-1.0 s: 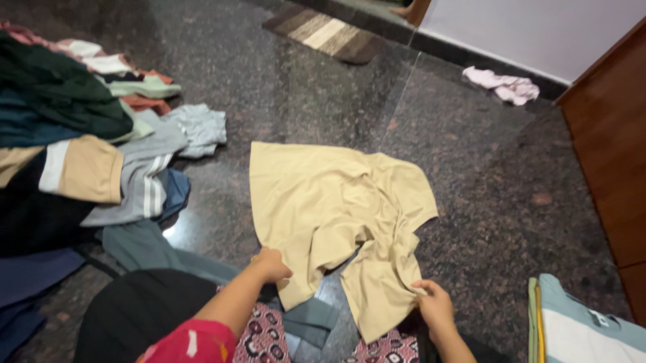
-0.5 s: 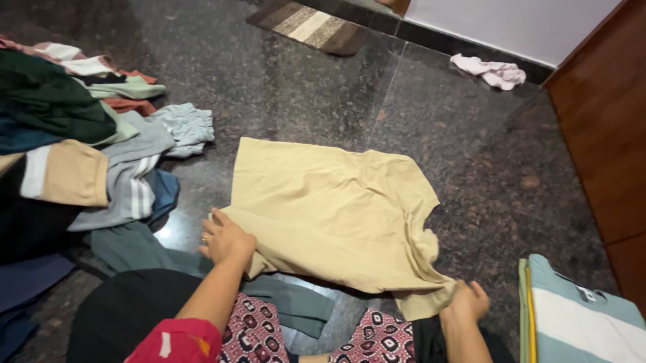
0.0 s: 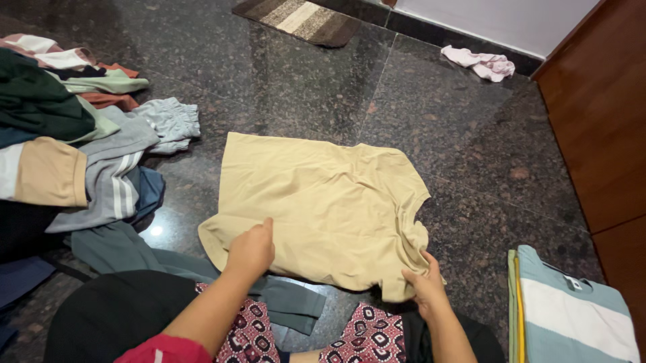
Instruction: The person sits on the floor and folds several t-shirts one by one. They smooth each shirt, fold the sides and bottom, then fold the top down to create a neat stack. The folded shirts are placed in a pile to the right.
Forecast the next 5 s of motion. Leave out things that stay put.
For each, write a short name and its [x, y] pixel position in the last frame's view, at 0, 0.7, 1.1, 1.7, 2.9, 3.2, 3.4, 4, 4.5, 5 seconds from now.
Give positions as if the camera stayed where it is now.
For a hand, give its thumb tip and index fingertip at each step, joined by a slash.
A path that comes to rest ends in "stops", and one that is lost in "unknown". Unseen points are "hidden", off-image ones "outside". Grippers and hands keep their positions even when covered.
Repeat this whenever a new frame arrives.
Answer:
beige t-shirt: [321, 212] [323, 208] [319, 210] [315, 204] [462, 156] [427, 154] [439, 146] [465, 127] [517, 138] [493, 153]
left hand: [267, 240]/[268, 229] [352, 266]/[348, 255] [343, 267]/[347, 262] [273, 233]/[275, 226] [458, 113]/[460, 97] [418, 108]/[410, 95] [394, 74]/[380, 72] [304, 68]/[313, 48] [417, 144]/[430, 99] [394, 180]/[405, 137]
right hand: [401, 270]/[419, 250] [452, 265]/[451, 248] [361, 290]/[381, 256] [395, 278]/[391, 254] outside outside outside outside outside outside

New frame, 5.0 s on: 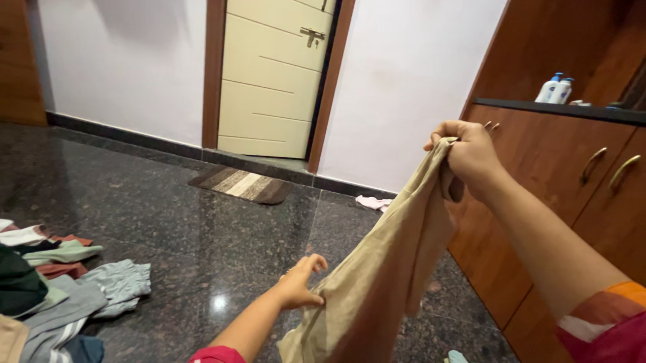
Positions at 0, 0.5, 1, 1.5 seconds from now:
beige t-shirt: [382, 272] [380, 271] [351, 250] [335, 277]
left hand: [330, 304]/[331, 269] [267, 244]/[270, 239] [217, 175]/[221, 167] [237, 188]/[244, 187]
right hand: [437, 139]/[430, 148] [494, 165]/[481, 159] [507, 219]/[491, 206] [440, 226]/[425, 223]

